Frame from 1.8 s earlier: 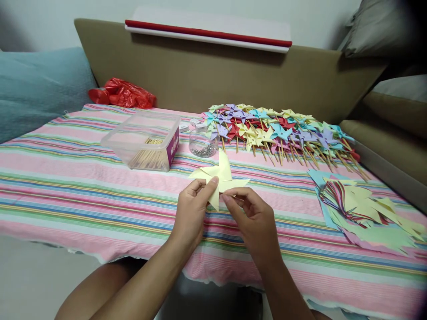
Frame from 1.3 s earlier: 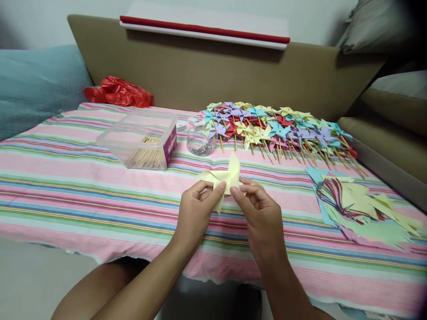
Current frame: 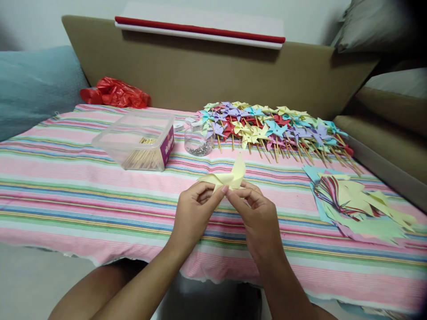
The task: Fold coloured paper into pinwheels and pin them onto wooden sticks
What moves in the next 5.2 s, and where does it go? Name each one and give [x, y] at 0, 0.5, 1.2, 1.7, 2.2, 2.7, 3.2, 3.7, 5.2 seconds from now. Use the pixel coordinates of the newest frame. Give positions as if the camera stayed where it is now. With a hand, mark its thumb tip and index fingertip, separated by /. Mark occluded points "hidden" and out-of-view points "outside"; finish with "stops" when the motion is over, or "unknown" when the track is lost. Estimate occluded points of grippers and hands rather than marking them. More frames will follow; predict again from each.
yellow paper pinwheel: [228, 180] [213, 180] [231, 178] [220, 165] [217, 162] [190, 144] [205, 146] [219, 160] [238, 169]
left hand: [229, 187]/[221, 202] [215, 177]/[210, 192] [219, 170]/[227, 184] [196, 163]/[222, 178] [195, 159]/[219, 177] [189, 142]/[195, 153] [210, 146]/[207, 152] [221, 161]/[217, 168] [240, 174]/[232, 186]
right hand: [227, 191]/[228, 196] [219, 197]/[224, 190] [226, 155]/[228, 162] [193, 146]/[195, 145] [192, 147]/[194, 145] [240, 174]/[240, 177] [246, 197]/[247, 182] [258, 185]/[251, 186] [243, 179]/[240, 180]

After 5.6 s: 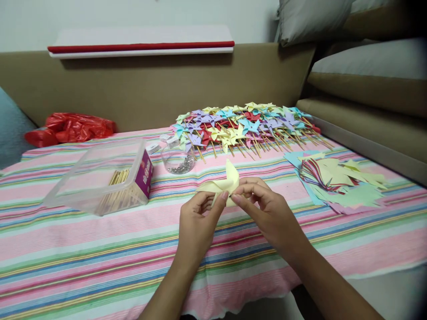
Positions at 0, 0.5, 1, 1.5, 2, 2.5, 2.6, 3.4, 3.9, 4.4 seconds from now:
yellow paper pinwheel: [226, 186] [227, 188] [230, 190] [235, 191] [235, 191] [233, 193] [233, 193] [232, 195] [229, 203] [230, 191]
left hand: [228, 194]/[223, 209] [229, 197]/[222, 213] [232, 197]/[229, 204] [231, 199]/[229, 201] [229, 200]/[231, 196] [226, 200]/[229, 196] [226, 200]/[229, 196] [226, 199]/[230, 196] [224, 203]/[228, 200] [220, 200]/[222, 194]
right hand: [233, 196]/[231, 197] [234, 198]/[234, 198] [234, 197]/[241, 189] [233, 197]/[234, 198] [234, 196]/[235, 199] [233, 195]/[241, 201] [233, 196]/[240, 200] [233, 195]/[237, 199] [238, 199]/[234, 200] [231, 193]/[230, 195]

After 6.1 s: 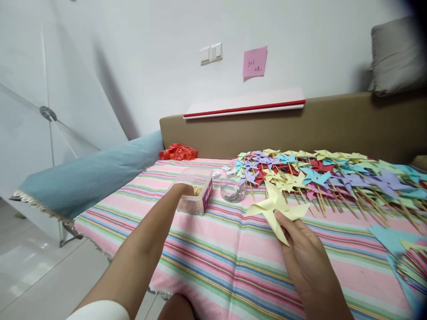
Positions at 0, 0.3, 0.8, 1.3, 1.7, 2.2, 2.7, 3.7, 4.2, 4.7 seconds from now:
yellow paper pinwheel: [275, 209] [275, 209] [288, 226] [245, 242] [245, 239] [243, 241] [262, 208] [236, 193] [250, 154] [257, 151]
wooden stick: hidden hidden [247, 202] [242, 214] [246, 223] [250, 224] [249, 224] [244, 212] [259, 168] hidden
left hand: [198, 195]/[196, 192] [196, 190]/[193, 188] [246, 227]/[249, 234] [236, 235]/[245, 238] [236, 236]/[249, 230] [235, 235]/[244, 230] [243, 228]/[249, 234] [249, 219]/[250, 227] [258, 242]/[259, 253] [267, 252]/[266, 260]
right hand: [274, 210]/[275, 204] [273, 211]/[274, 204] [287, 220]/[283, 219] [250, 234]/[245, 234] [251, 231]/[249, 233] [253, 232]/[250, 235] [263, 212]/[276, 203] [252, 228]/[248, 237] [257, 168]/[260, 168] [265, 169]/[268, 175]

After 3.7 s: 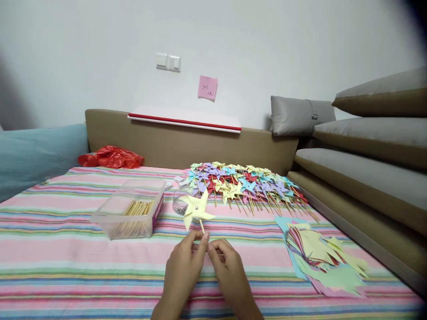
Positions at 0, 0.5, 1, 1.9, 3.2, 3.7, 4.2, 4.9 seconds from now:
yellow paper pinwheel: [196, 209] [205, 169] [210, 166] hidden hidden hidden hidden hidden
wooden stick: [202, 228] [211, 182] hidden hidden hidden hidden hidden hidden
yellow paper square with slits: [316, 246] [316, 246] [316, 246] [316, 246] [306, 234] [204, 235] [206, 234] [214, 234]
left hand: [207, 235]/[207, 242] [213, 256]/[213, 268] [221, 263]/[219, 273] [240, 307]/[238, 300] [245, 289]/[240, 291] [204, 236]/[205, 230] [206, 232]/[206, 226] [217, 241]/[216, 237]
right hand: [210, 243]/[205, 254] [210, 182]/[213, 182] [216, 183]/[218, 188] [308, 250]/[308, 243] [323, 240]/[325, 244] [219, 229]/[222, 230] [214, 256]/[211, 248] [219, 241]/[222, 242]

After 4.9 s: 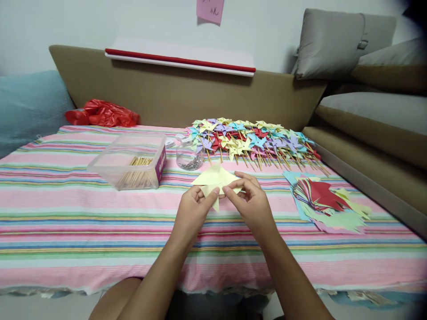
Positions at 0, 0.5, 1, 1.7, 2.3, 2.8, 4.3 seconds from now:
yellow paper square with slits: [219, 182] [218, 183] [223, 193] [231, 181] [227, 181] [226, 183] [217, 181]
left hand: [222, 187]/[221, 185] [223, 189]/[222, 189] [223, 200]/[220, 193] [230, 191]/[224, 185] [226, 185]/[226, 185] [225, 187]/[220, 187] [219, 184]/[214, 187]
right hand: [225, 188]/[227, 189] [223, 189]/[227, 190] [222, 199]/[223, 185] [232, 179]/[238, 173] [229, 183]/[233, 177] [227, 184]/[233, 175] [222, 187]/[225, 191]

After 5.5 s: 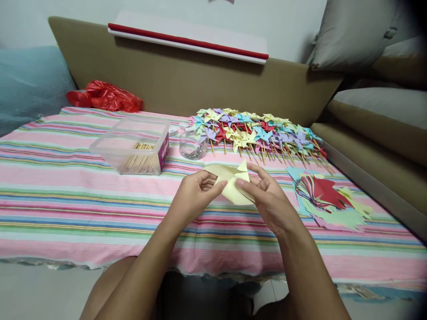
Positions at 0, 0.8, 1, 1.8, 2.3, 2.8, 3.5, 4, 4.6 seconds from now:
yellow paper square with slits: [232, 182] [237, 172] [235, 171] [210, 166] [220, 169] [221, 169] [225, 169] [228, 174] [229, 186]
left hand: [230, 183]/[223, 187] [231, 174]/[224, 172] [231, 174]/[222, 173] [210, 164]/[207, 166] [219, 169]/[215, 178] [220, 171]/[216, 178] [224, 173]/[220, 181] [226, 173]/[224, 178] [228, 185]/[228, 190]
right hand: [240, 178]/[243, 165] [236, 170]/[245, 164] [233, 172]/[241, 165] [212, 192]/[210, 187] [224, 176]/[225, 177] [224, 176]/[225, 177] [224, 176]/[226, 176] [244, 167]/[256, 164] [226, 186]/[232, 170]

